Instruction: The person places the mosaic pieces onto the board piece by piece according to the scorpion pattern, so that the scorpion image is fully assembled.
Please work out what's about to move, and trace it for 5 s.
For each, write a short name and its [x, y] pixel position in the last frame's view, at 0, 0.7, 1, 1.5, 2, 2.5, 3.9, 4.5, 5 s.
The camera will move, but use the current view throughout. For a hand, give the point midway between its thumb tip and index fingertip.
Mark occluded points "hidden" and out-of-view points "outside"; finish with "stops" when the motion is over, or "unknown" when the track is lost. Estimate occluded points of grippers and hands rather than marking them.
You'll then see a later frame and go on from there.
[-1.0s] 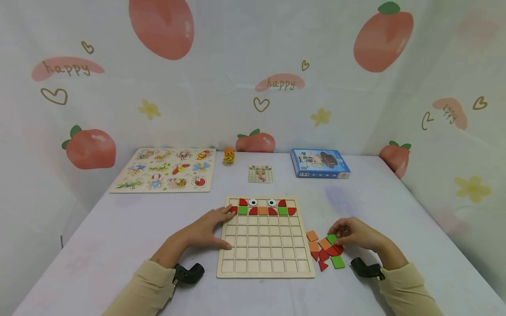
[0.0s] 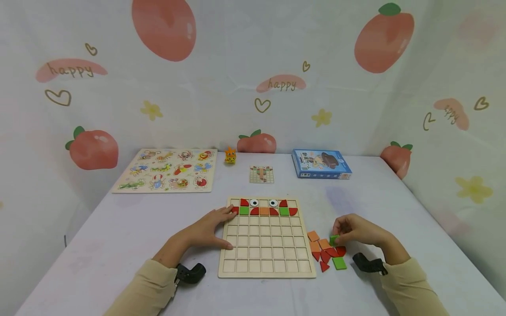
green square mosaic tile: [334, 239] [303, 226] [291, 224] [277, 220] stops
right hand: [333, 241] [300, 226] [289, 222] [277, 220] [273, 220] [274, 220] [276, 217] [300, 223] [323, 241]

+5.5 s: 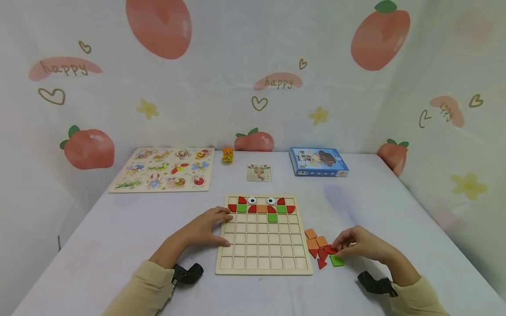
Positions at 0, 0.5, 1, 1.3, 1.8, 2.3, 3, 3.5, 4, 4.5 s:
green square mosaic tile: [337, 261] [337, 260] [337, 261] [338, 261] [340, 263] [336, 256] [307, 235] [282, 224] [264, 215] [253, 216]
right hand: [333, 255] [333, 258] [334, 264] [335, 263] [337, 264] [334, 255] [304, 236] [278, 223] [260, 214] [248, 213]

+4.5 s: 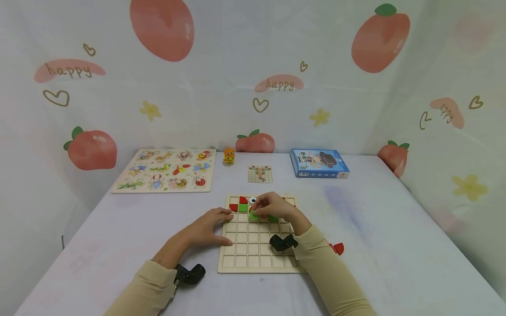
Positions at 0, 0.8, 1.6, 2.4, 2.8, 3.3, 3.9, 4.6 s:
right hand: [249, 214] [249, 217] [251, 216] [272, 209] [286, 214] [308, 222] [329, 240] [335, 250]

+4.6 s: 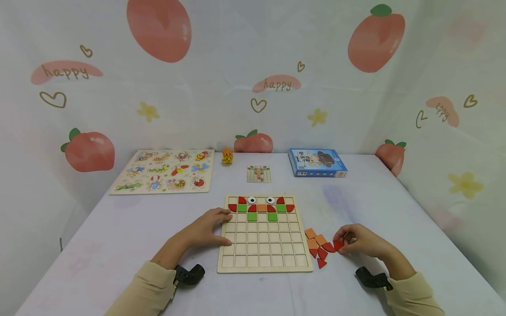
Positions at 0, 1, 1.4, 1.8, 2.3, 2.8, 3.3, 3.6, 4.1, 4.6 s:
red quarter-circle mosaic tile: [338, 246] [325, 229] [312, 225] [298, 222] [282, 222] [274, 225] stops
right hand: [334, 249] [324, 230] [312, 227] [298, 223] [280, 220] [273, 224] [272, 226] [273, 225] [274, 223] [287, 222]

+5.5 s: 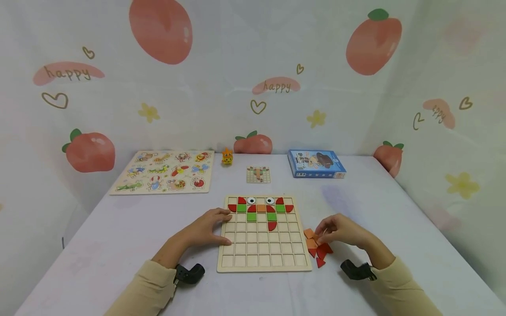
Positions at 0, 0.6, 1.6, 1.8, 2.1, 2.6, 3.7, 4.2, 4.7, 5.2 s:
red quarter-circle mosaic tile: [327, 248] [327, 248] [324, 239] [318, 233] [306, 224] [282, 219] [251, 221] [252, 225] stops
right hand: [315, 240] [324, 250] [324, 240] [317, 233] [306, 225] [280, 219] [249, 220] [251, 225] stops

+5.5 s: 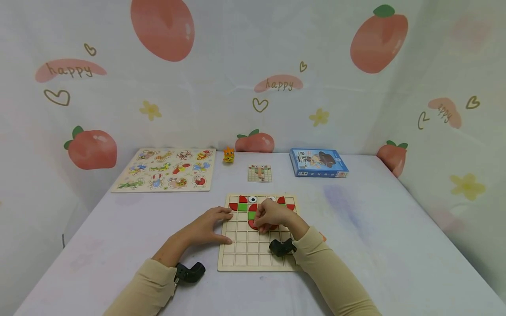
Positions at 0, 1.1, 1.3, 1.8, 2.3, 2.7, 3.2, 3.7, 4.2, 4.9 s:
orange square mosaic tile: [311, 232] [311, 232] [311, 232] [311, 232] [311, 232] [311, 232] [311, 229] [297, 219] [275, 213] [264, 215]
right hand: [252, 227] [277, 220] [286, 221] [306, 228] [311, 233] [312, 233] [310, 229] [296, 218] [275, 211] [262, 214]

